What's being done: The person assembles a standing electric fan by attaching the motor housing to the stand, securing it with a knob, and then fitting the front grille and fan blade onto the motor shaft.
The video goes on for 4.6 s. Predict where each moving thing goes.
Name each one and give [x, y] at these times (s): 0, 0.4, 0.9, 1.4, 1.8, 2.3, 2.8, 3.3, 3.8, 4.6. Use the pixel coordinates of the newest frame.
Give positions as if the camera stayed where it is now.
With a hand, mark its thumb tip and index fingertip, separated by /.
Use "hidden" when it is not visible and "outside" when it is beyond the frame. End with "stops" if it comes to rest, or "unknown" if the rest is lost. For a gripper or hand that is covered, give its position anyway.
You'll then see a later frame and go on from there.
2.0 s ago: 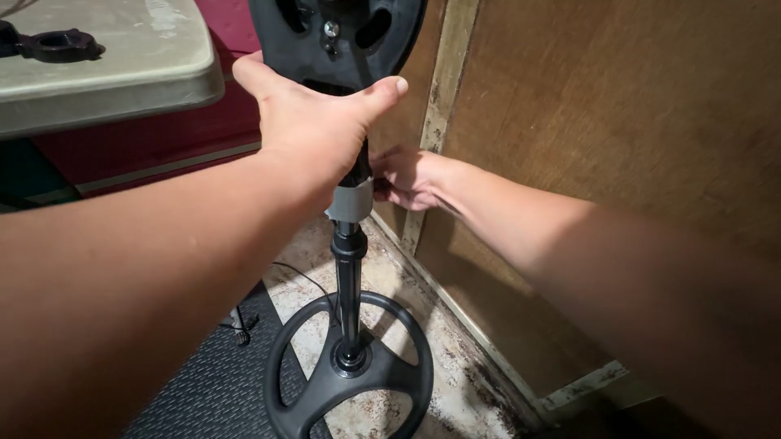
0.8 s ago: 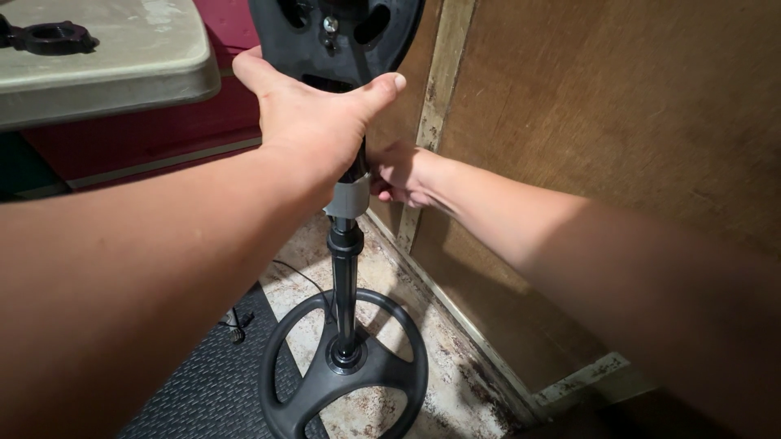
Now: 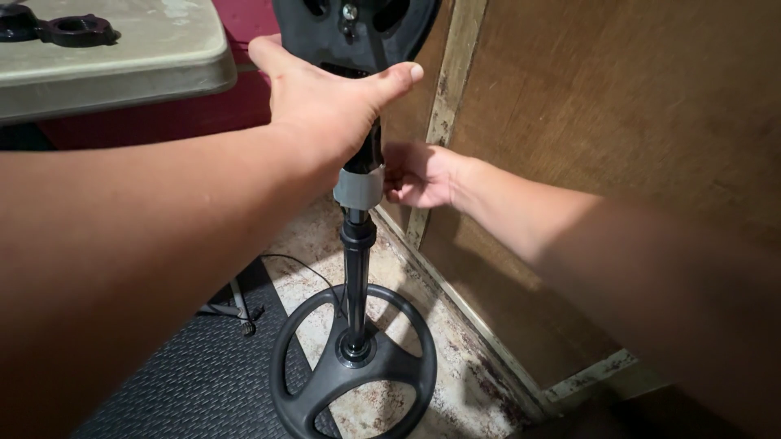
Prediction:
black fan motor housing: [356, 41] [350, 34] [342, 29] [348, 34] [344, 33] [345, 19] [345, 10] [340, 8] [339, 11] [339, 14]
left hand: [409, 74]/[297, 50] [407, 64]/[285, 33] [398, 56]/[279, 21] [398, 64]/[293, 10] [402, 63]/[280, 29] [407, 60]/[265, 2] [405, 61]/[270, 7] [402, 56]/[271, 13] [402, 61]/[273, 17] [405, 59]/[265, 7]
right hand: [380, 151]/[381, 164] [376, 152]/[378, 168] [373, 157]/[364, 148] [419, 57]/[371, 80] outside/[354, 80] outside/[342, 60] outside/[338, 24] outside/[341, 20] outside/[337, 18] outside/[347, 16]

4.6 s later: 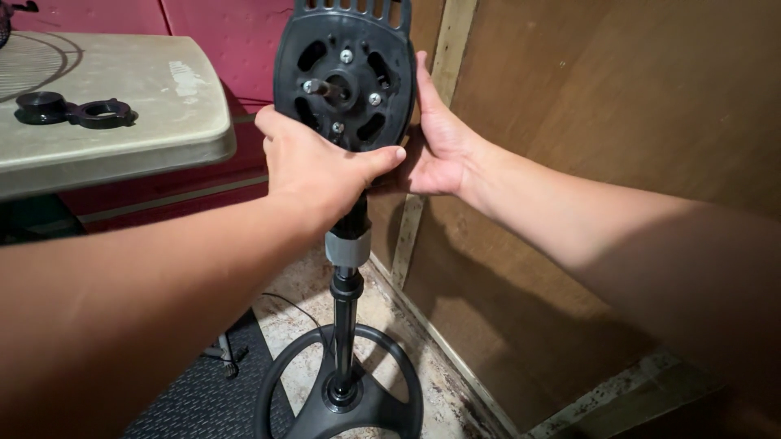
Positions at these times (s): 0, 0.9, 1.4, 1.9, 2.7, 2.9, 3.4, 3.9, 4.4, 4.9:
black fan motor housing: [344, 117] [349, 103] [346, 84] [327, 20] outside hidden hidden hidden hidden outside
left hand: [399, 155]/[282, 111] [402, 132]/[268, 90] [400, 107]/[274, 71] [385, 44]/[236, 7] unknown
right hand: [430, 47]/[348, 111] [342, 240]/[342, 190] [337, 222]/[338, 198] [328, 191]/[334, 162] outside outside unknown

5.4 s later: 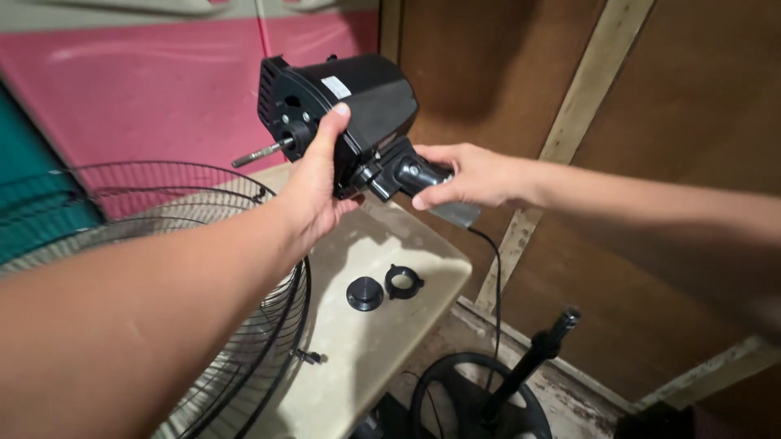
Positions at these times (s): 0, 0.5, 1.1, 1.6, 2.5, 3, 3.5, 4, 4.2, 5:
black fan motor housing: [360, 122] [364, 151] [354, 173] [348, 172] [348, 174] [347, 176] [342, 178] [340, 178] [324, 184] [324, 184]
left hand: [341, 112]/[355, 136] [340, 134]/[351, 154] [329, 148]/[348, 166] [317, 150]/[306, 174] [311, 156]/[318, 167] [313, 153]/[320, 173] [311, 155]/[296, 181] [303, 172]/[290, 152] [281, 183]/[262, 158] [227, 258]/[144, 188]
right hand: [420, 206]/[399, 160] [398, 218]/[383, 185] [381, 229]/[365, 204] [368, 226]/[360, 196] [371, 227]/[361, 206] [364, 228]/[378, 191] [376, 232]/[391, 190] [421, 252]/[421, 189] [467, 268]/[460, 199] [463, 263]/[454, 175]

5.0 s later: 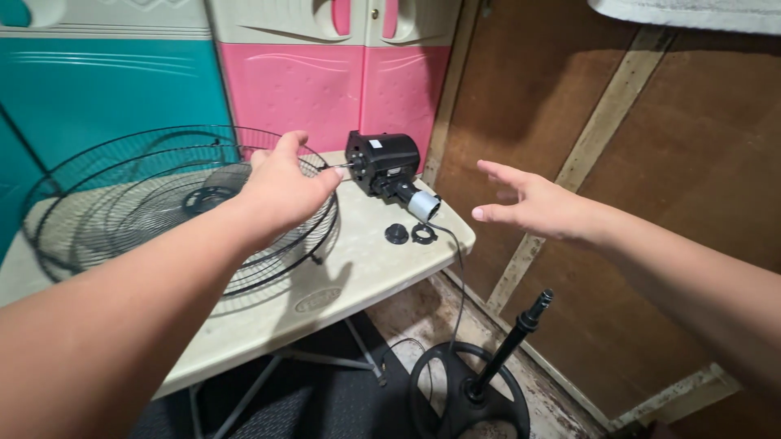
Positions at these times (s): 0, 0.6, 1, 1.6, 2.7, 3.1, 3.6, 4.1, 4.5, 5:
left hand: [340, 177]/[301, 133] [167, 211]/[130, 160] [61, 216]/[15, 162] [7, 164]/outside [20, 130]/[107, 170] [195, 117]/[251, 159] [429, 149]/[445, 183] [537, 216]/[540, 237] [564, 245]/[565, 267] [582, 256]/[581, 282]
right hand: [473, 215]/[482, 164] [412, 218]/[437, 157] [353, 219]/[385, 156] [319, 204]/[351, 145] [455, 185]/[481, 176] [611, 225]/[610, 237] [763, 307]/[725, 317] [731, 331]/[695, 339] [721, 349]/[676, 353] [712, 341]/[669, 349]

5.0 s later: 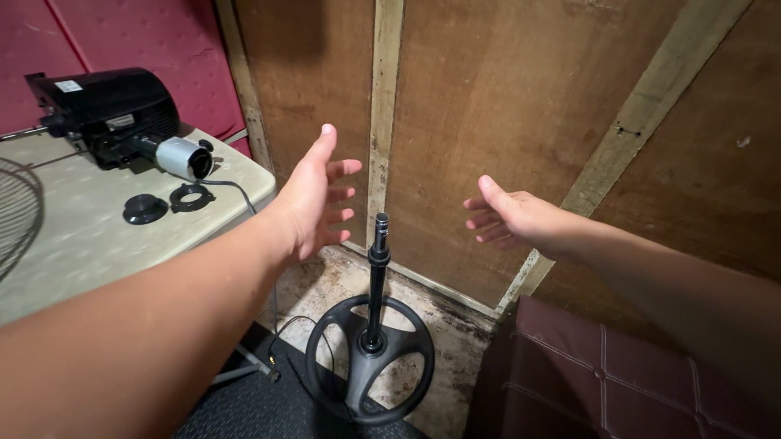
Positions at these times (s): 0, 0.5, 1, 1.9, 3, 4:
left hand: [327, 129]/[361, 168] [351, 163]/[371, 189] [364, 201]/[377, 218] [355, 188]/[363, 205] outside/[1, 58] outside/[61, 84]
right hand: [485, 180]/[468, 208] [454, 199]/[445, 214] [416, 241]/[407, 216] [411, 230]/[407, 209] [187, 96]/[205, 72] [172, 120]/[186, 98]

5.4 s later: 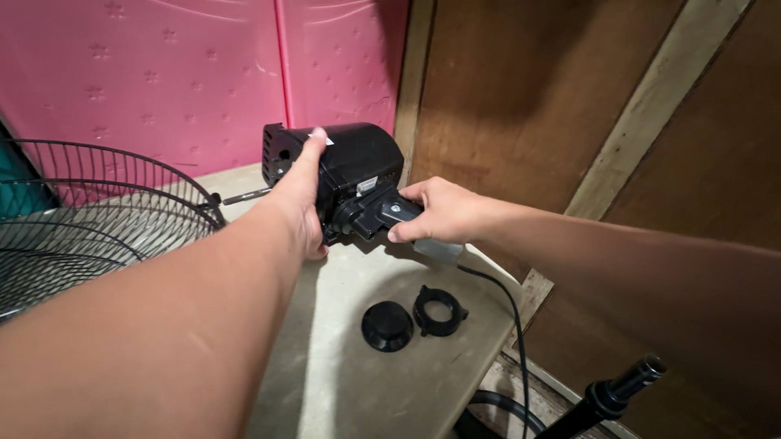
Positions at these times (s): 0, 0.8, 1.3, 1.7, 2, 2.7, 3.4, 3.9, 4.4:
black fan motor housing: [349, 180] [367, 131] [458, 27] outside outside outside outside [765, 215] [734, 219]
left hand: [327, 133]/[331, 181] [356, 94]/[356, 125] outside unknown
right hand: [394, 238]/[390, 221] [431, 214]/[417, 175] [553, 176]/[515, 114] outside/[711, 111] outside outside outside [739, 362]/[701, 295] [707, 371]/[662, 310]

